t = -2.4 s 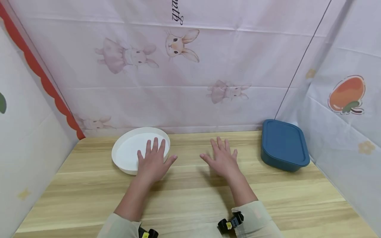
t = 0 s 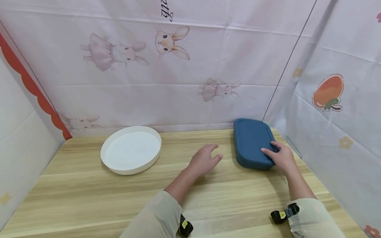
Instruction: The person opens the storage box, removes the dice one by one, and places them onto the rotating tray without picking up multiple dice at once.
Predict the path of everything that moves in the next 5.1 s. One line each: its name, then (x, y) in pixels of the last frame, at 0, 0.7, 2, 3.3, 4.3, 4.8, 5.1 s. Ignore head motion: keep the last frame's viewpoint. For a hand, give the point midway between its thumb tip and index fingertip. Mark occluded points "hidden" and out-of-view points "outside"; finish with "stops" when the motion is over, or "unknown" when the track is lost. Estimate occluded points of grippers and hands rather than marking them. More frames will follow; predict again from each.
blue storage box: (255, 151) (234, 152) (216, 153) (211, 150) (213, 148) stops
blue box lid: (255, 141) (234, 142) (216, 143) (211, 141) stops
left hand: (217, 150) (216, 152) (202, 158) (197, 155) stops
right hand: (264, 144) (243, 144) (226, 145) (222, 143) (200, 161) stops

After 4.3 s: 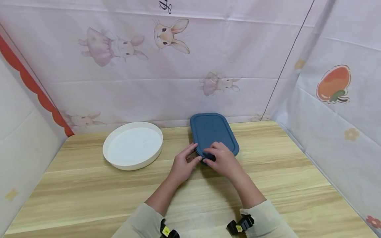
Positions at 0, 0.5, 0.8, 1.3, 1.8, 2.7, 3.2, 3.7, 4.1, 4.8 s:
blue box lid: (214, 135) (215, 135) (214, 135) (214, 135) (214, 135) (214, 134) (215, 131) (219, 124) (237, 116) (259, 124)
right hand: (201, 157) (201, 158) (201, 158) (201, 157) (201, 156) (203, 154) (209, 148) (228, 137) (255, 129) (279, 142)

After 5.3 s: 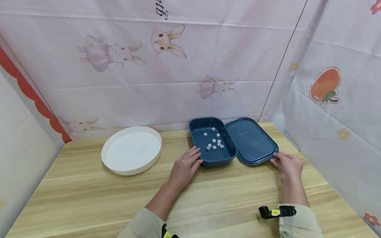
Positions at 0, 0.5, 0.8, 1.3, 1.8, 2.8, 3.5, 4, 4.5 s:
right hand: (272, 152) (273, 156) (273, 158) (273, 155) (234, 145) (229, 148) (229, 147) (226, 145) (210, 143)

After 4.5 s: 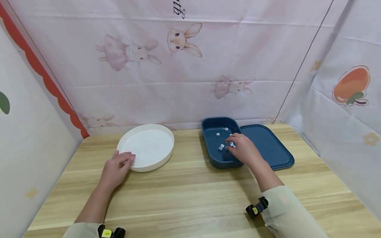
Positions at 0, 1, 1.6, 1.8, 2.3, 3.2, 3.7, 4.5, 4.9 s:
small white die: (220, 149) hidden (220, 148) (218, 145) (214, 138) (168, 144) (159, 151) hidden hidden
right hand: (223, 145) (218, 148) (216, 148) (216, 146) (210, 139) (165, 145) (156, 152) (157, 156) (157, 155)

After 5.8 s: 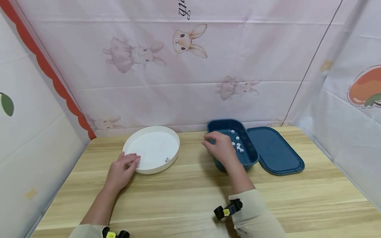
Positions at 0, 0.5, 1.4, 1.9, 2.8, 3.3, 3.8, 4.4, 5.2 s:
small white die: (233, 151) (233, 151) (233, 151) (232, 152) (231, 147) (226, 140) (207, 133) (174, 140) (163, 154)
right hand: (200, 139) (227, 143) (228, 150) (227, 154) (227, 149) (223, 141) (205, 136) (174, 143) (161, 154)

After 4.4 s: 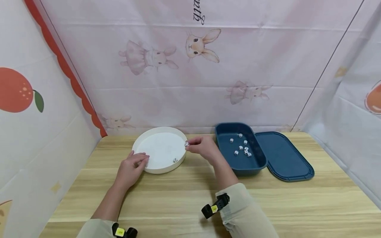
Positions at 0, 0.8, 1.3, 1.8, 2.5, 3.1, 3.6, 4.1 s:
small white die: (187, 144) (177, 158) (167, 163) stops
right hand: (183, 145) (170, 155) (170, 155) (172, 154) (211, 144) (234, 149) (233, 152) (233, 153)

